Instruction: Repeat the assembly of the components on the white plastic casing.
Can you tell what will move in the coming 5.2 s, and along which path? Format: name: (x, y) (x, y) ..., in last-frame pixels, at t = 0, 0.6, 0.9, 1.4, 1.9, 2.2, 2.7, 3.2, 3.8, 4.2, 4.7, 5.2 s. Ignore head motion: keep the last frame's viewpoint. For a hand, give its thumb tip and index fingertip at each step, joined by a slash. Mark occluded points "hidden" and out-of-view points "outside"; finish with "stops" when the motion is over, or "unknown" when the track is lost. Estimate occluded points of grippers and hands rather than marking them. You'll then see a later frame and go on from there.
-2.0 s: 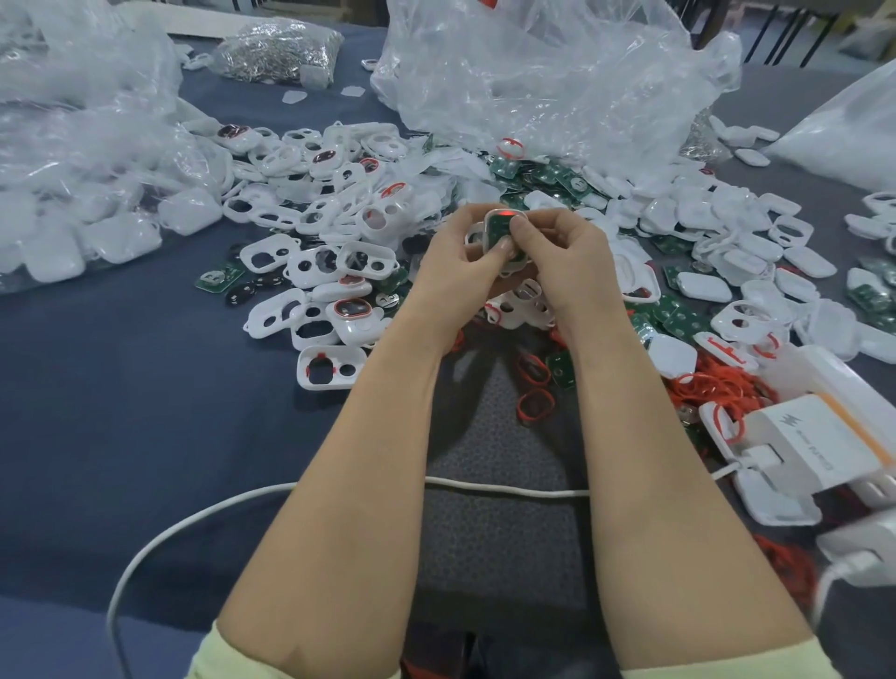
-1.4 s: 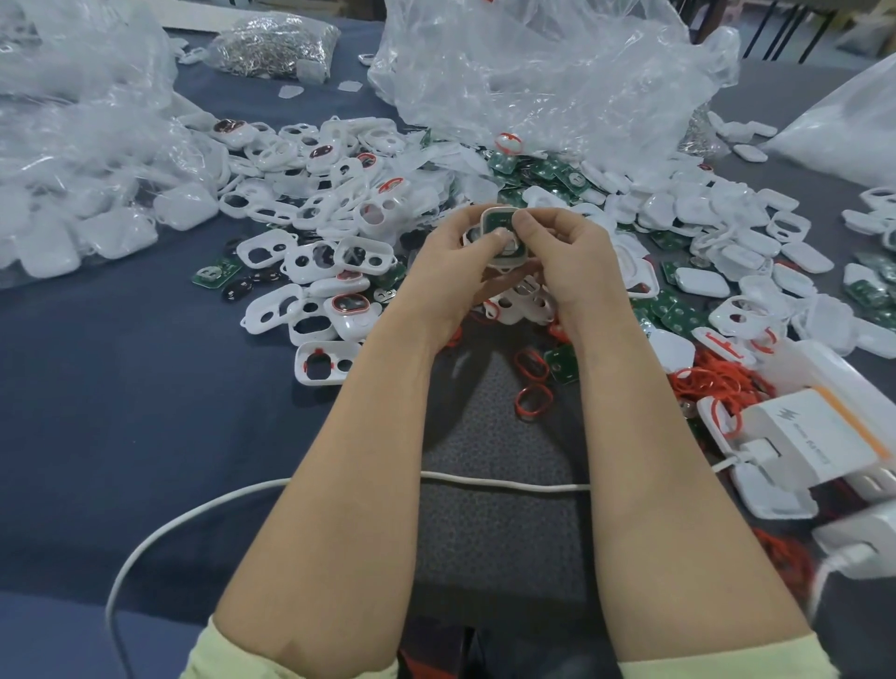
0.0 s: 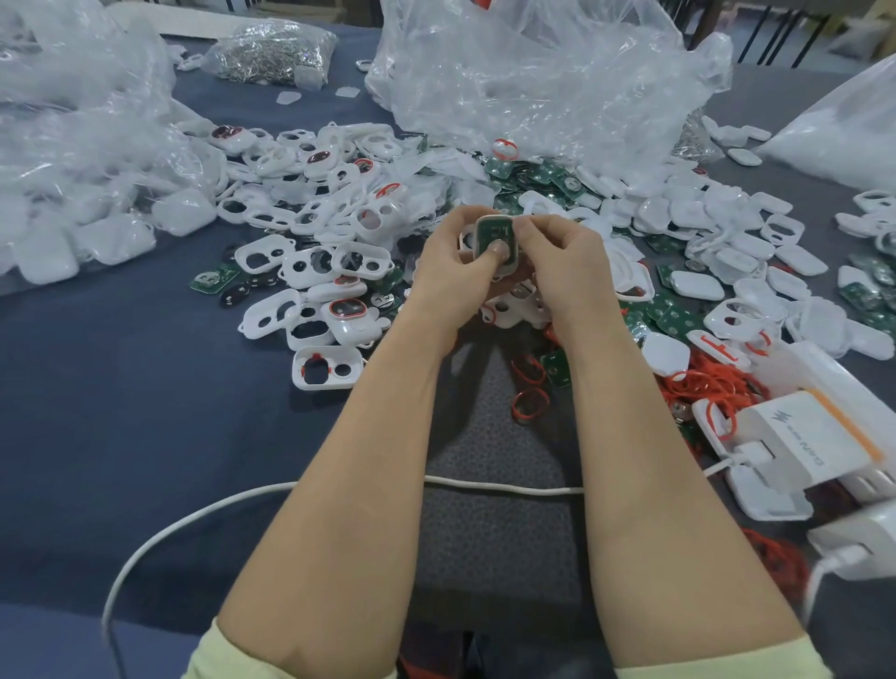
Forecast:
white plastic casing with green circuit board: (494, 242) (465, 233) (440, 222) (452, 227) (482, 235) (479, 239) (473, 227) (477, 230) (478, 233) (469, 231) (464, 228) (461, 228)
white plastic back cover: hidden hidden hidden hidden hidden hidden (534, 217) (548, 216) (544, 230) (514, 235) (504, 243) (549, 219)
left hand: (499, 250)/(503, 223) (470, 240)/(465, 212) (449, 221)/(441, 204) (471, 235)/(452, 209) (497, 235)/(485, 215) (479, 240)/(479, 219) (477, 230)/(471, 208) (475, 223)/(477, 210) (471, 224)/(476, 207) (449, 223)/(464, 212) (443, 220)/(458, 209) (453, 224)/(450, 211)
right hand: (515, 219)/(504, 226) (613, 233)/(597, 215) (535, 248)/(528, 230) (624, 247)/(609, 227) (595, 281)/(579, 279) (536, 311)/(553, 309) (561, 220)/(552, 204) (559, 226)/(557, 204) (559, 234)/(540, 207) (482, 229)/(487, 213) (473, 236)/(483, 228) (558, 234)/(559, 182)

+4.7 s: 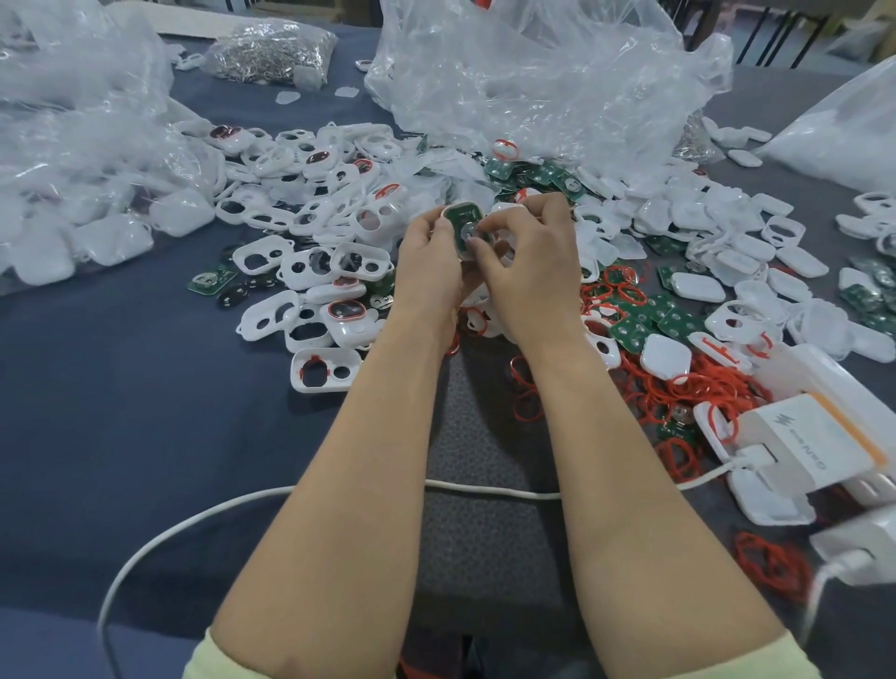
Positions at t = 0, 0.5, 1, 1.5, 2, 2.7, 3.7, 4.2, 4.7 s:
white plastic back cover: (504, 244) (548, 220) (538, 234) (530, 227) (506, 244) (521, 264) (525, 263) (482, 221) (480, 223)
left hand: (443, 221)/(458, 210) (453, 225)/(449, 211) (470, 228)/(464, 208) (464, 224)/(457, 202) (442, 215)/(452, 207) (458, 232)/(450, 210) (421, 214)/(442, 217) (425, 198)/(490, 214) (430, 206)/(470, 215)
right hand: (473, 236)/(483, 229) (557, 235)/(559, 183) (541, 237)/(538, 209) (534, 228)/(544, 210) (469, 232)/(474, 220) (543, 215)/(523, 202) (517, 260)/(538, 235) (463, 223)/(490, 199) (462, 227)/(489, 206)

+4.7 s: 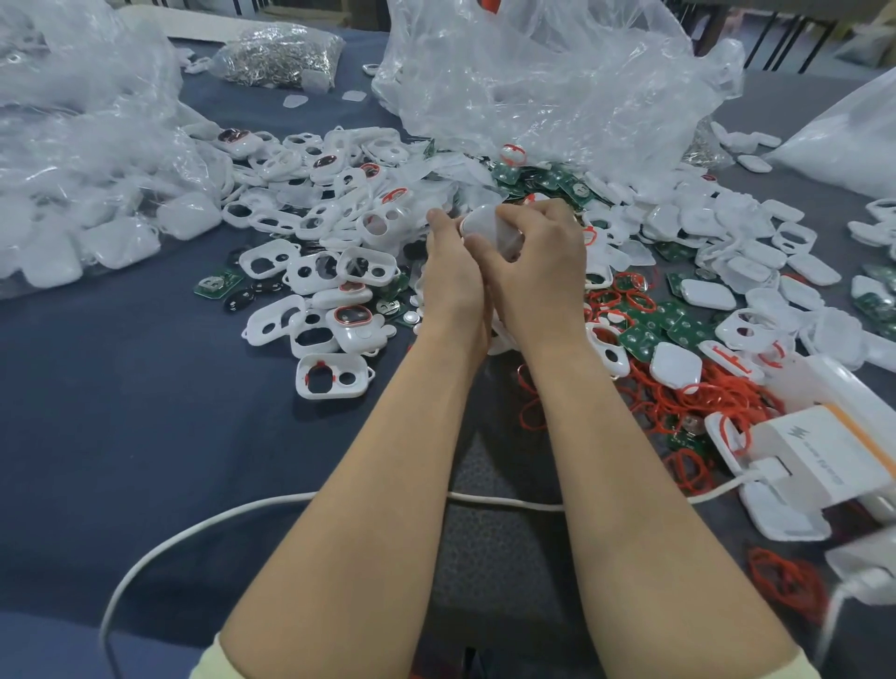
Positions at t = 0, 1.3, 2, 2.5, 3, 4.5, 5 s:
white plastic casing with green circuit board: (480, 231) (459, 239) (487, 231) (501, 228) (519, 230) (499, 223) (477, 217)
white plastic back cover: (487, 228) (456, 234) (487, 226) (501, 223) (520, 227) hidden hidden
left hand: (437, 211)/(478, 220) (459, 238)/(448, 226) (487, 226)/(484, 214) (498, 227)/(505, 260) (516, 232)/(507, 270) (476, 224)/(478, 224) (458, 212)/(466, 221)
right hand: (469, 233)/(496, 211) (458, 244)/(469, 217) (503, 237)/(491, 243) (516, 232)/(509, 241) (527, 209)/(510, 221) (486, 234)/(508, 229) (512, 212)/(492, 220)

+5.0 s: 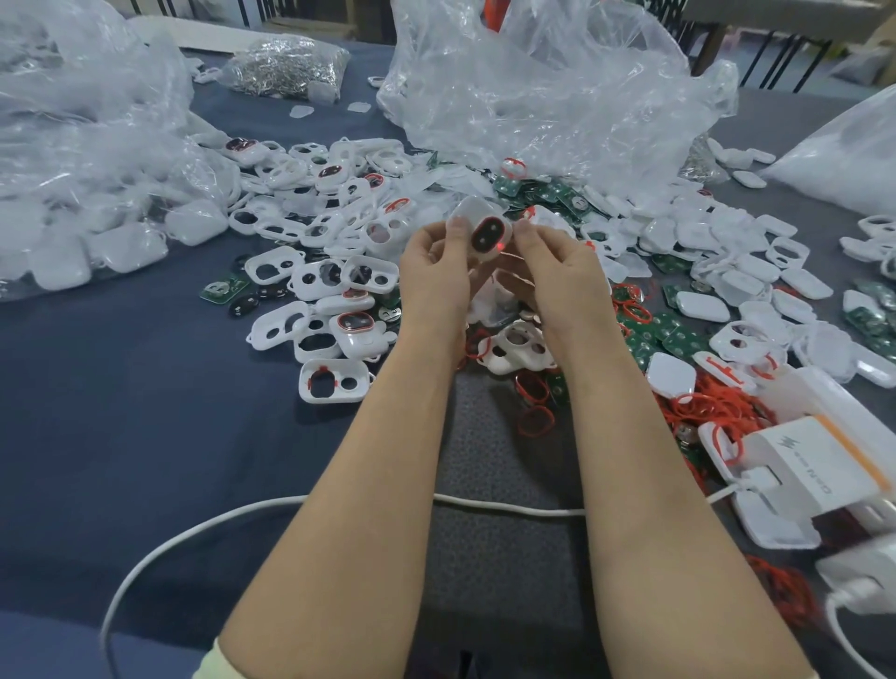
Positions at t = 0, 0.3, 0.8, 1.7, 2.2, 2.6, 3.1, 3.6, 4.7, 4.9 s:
white plastic casing with green circuit board: (479, 228) (494, 236) (492, 238) (509, 288) (504, 281) (504, 250) (542, 245) (496, 305) stops
left hand: (460, 223)/(468, 232) (478, 225)/(485, 235) (481, 229)/(481, 242) (498, 290)/(494, 277) (495, 277)/(488, 270) (479, 254)/(485, 239) (471, 282)/(474, 271) (457, 266)/(448, 245) (491, 269)/(485, 288) (488, 268)/(480, 282)
right hand: (513, 224)/(493, 232) (514, 232)/(505, 242) (519, 224)/(500, 239) (518, 287)/(518, 270) (509, 280)/(516, 271) (502, 244)/(508, 235) (548, 232)/(533, 234) (502, 298)/(493, 302) (483, 300)/(503, 294) (479, 296)/(498, 292)

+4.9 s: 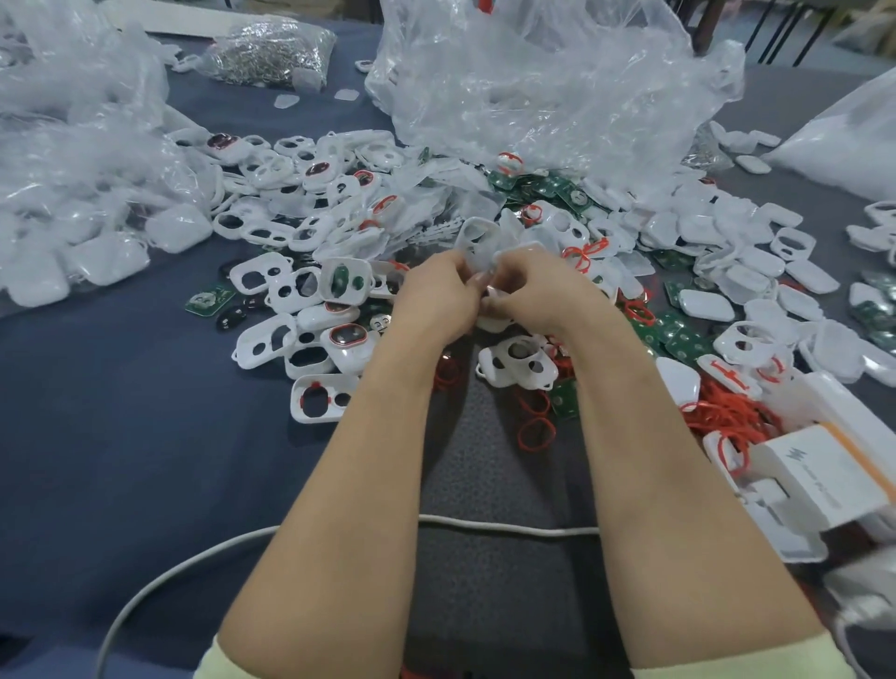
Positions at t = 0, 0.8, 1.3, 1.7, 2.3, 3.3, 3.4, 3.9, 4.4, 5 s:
white plastic casing with green circuit board: (491, 307) (489, 260) (490, 250) (481, 303) (493, 278) (517, 244) (517, 246) (514, 241) (511, 244) (495, 244)
left hand: (484, 271)/(476, 286) (467, 246)/(472, 247) (476, 239)/(474, 258) (468, 280)/(458, 280) (481, 281)/(480, 284) (508, 260)/(507, 268) (511, 259)/(511, 269) (508, 260)/(510, 263) (504, 245)/(514, 263) (476, 220)/(502, 250)
right hand: (476, 301)/(495, 296) (489, 255)/(493, 251) (489, 261)/(490, 257) (492, 292)/(490, 293) (501, 265)/(501, 258) (494, 245)/(499, 249) (496, 247)/(502, 246) (498, 241)/(498, 236) (513, 233)/(493, 235) (491, 234)/(480, 231)

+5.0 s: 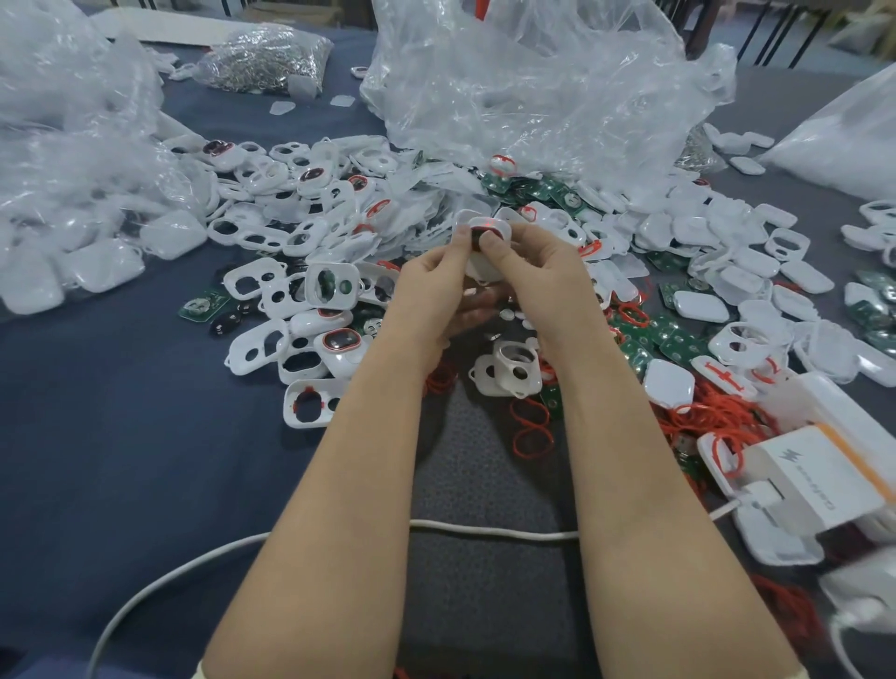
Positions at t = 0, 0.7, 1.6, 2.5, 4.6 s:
white plastic casing with green circuit board: (486, 248) (485, 286) (478, 262) (480, 258) hidden
left hand: (466, 224)/(492, 253) (479, 306)/(470, 282) (465, 256)/(466, 257) (477, 255)/(469, 245) (256, 193)/(256, 183)
right hand: (481, 237)/(471, 234) (485, 302)/(487, 262) (479, 271)/(474, 245) (489, 270)/(489, 251) (343, 187)/(332, 174)

